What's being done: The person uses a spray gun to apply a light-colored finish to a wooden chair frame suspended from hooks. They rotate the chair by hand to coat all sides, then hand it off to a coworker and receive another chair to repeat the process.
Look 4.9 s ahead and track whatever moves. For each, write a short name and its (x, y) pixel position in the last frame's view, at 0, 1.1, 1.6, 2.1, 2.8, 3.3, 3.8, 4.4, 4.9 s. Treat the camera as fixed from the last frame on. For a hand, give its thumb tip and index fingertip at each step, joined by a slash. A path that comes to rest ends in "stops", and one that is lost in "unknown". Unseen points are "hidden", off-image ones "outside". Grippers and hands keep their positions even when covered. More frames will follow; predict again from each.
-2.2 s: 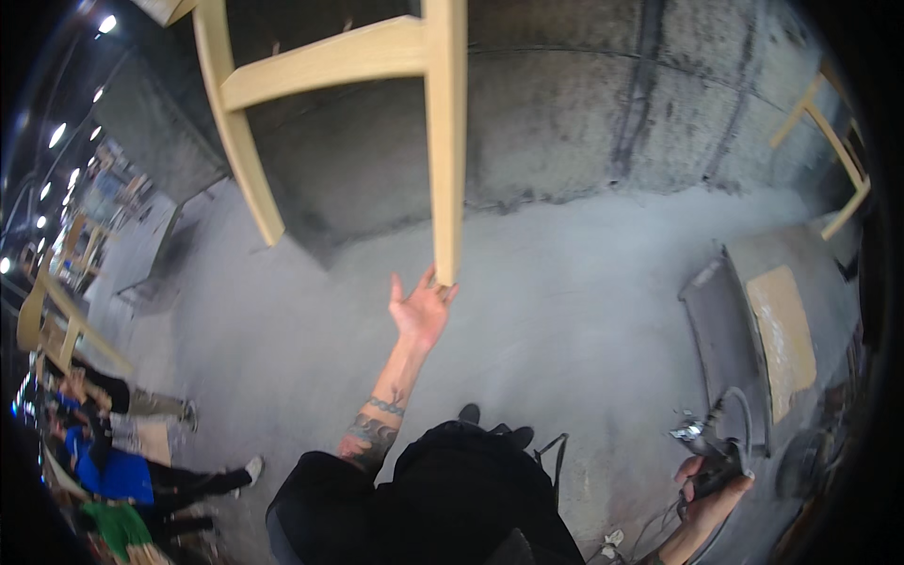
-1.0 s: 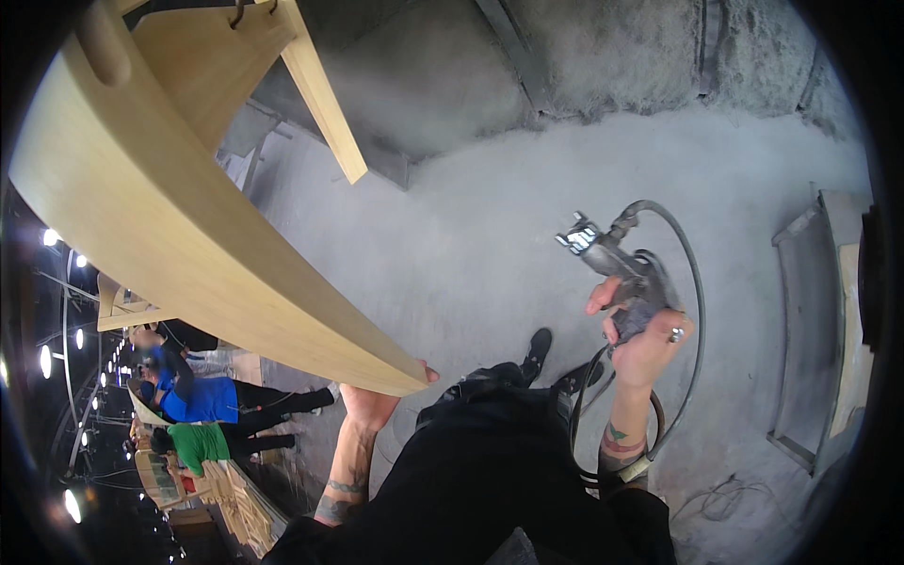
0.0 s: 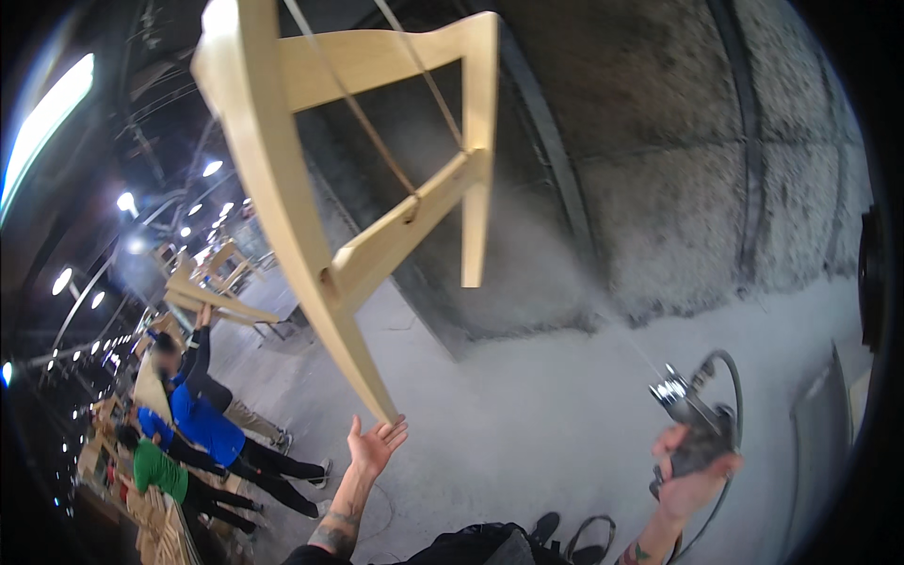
wooden chair frame: (403, 230) (465, 207) (459, 191) (461, 173) (483, 183) (505, 185) (545, 175) (566, 160) (604, 163)
metal spray gun with hose: (695, 421) (683, 526) (618, 529) (662, 494) (733, 437) (806, 347) hidden hidden (765, 451)
left hand: (354, 415)/(395, 417) (425, 390)/(455, 385) (444, 396)/(452, 407) (445, 412)/(451, 424) (453, 414)/(461, 424) (453, 412)/(465, 423) (464, 372)/(485, 384) (489, 319)/(501, 326) (493, 299)/(529, 299)
right hand: (751, 461)/(692, 419) (722, 556)/(678, 521) (661, 548)/(607, 532) (691, 512)/(660, 486) (780, 522)/(715, 423) (840, 396)/(785, 358) unknown

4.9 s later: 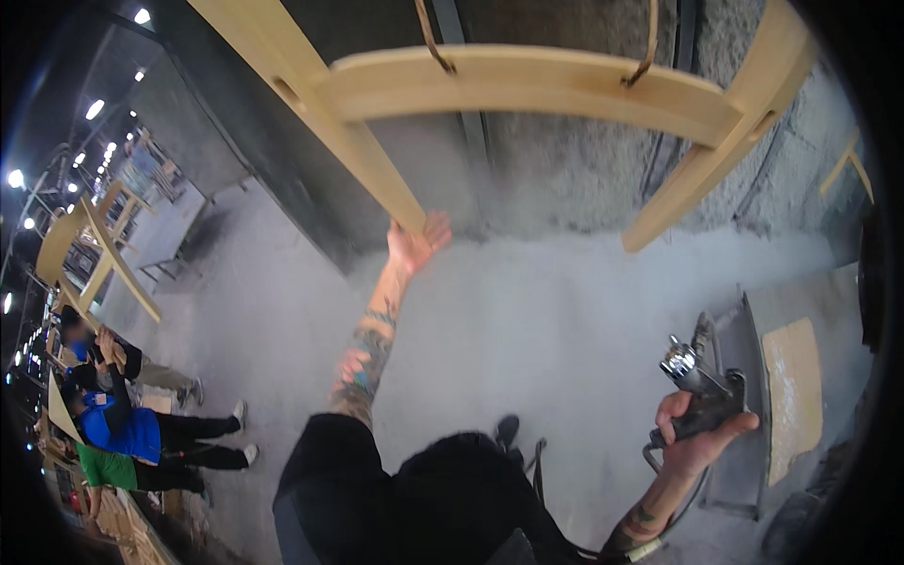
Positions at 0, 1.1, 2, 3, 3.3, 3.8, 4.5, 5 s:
wooden chair frame: (530, 81) (461, 47) (363, 149) (502, 114) (521, 106) (535, 122) (537, 78) (599, 151)
metal spray gun with hose: (703, 391) (728, 522) (801, 463) outside outside (608, 564) (603, 547) outside
left hand: (396, 213)/(434, 211) (369, 196)/(410, 192) (358, 224)/(391, 223) (367, 268)/(393, 264) (370, 293)/(403, 288) (386, 334)/(428, 336) (389, 415)/(437, 433) (400, 416)/(445, 430)
right hand: (763, 426)/(681, 399) (744, 544)/(719, 528) (811, 483)/(819, 462) outside outside outside outside/(599, 542) outside

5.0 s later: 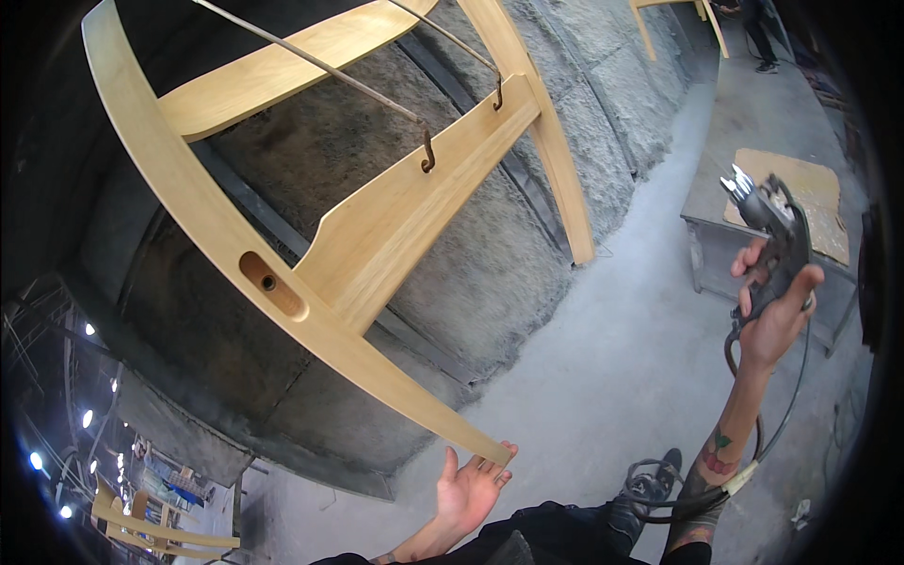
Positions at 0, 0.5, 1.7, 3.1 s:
wooden chair frame: (417, 205) (407, 208) (453, 172) (492, 117)
metal spray gun with hose: (774, 229) (711, 190) (734, 113) hidden
left hand: (445, 445)/(498, 445) (447, 447)/(492, 442) (464, 436)/(509, 427) (535, 320)/(572, 322)
right hand: (823, 283)/(766, 240) (799, 197)/(693, 197) (777, 89)/(730, 128) unknown

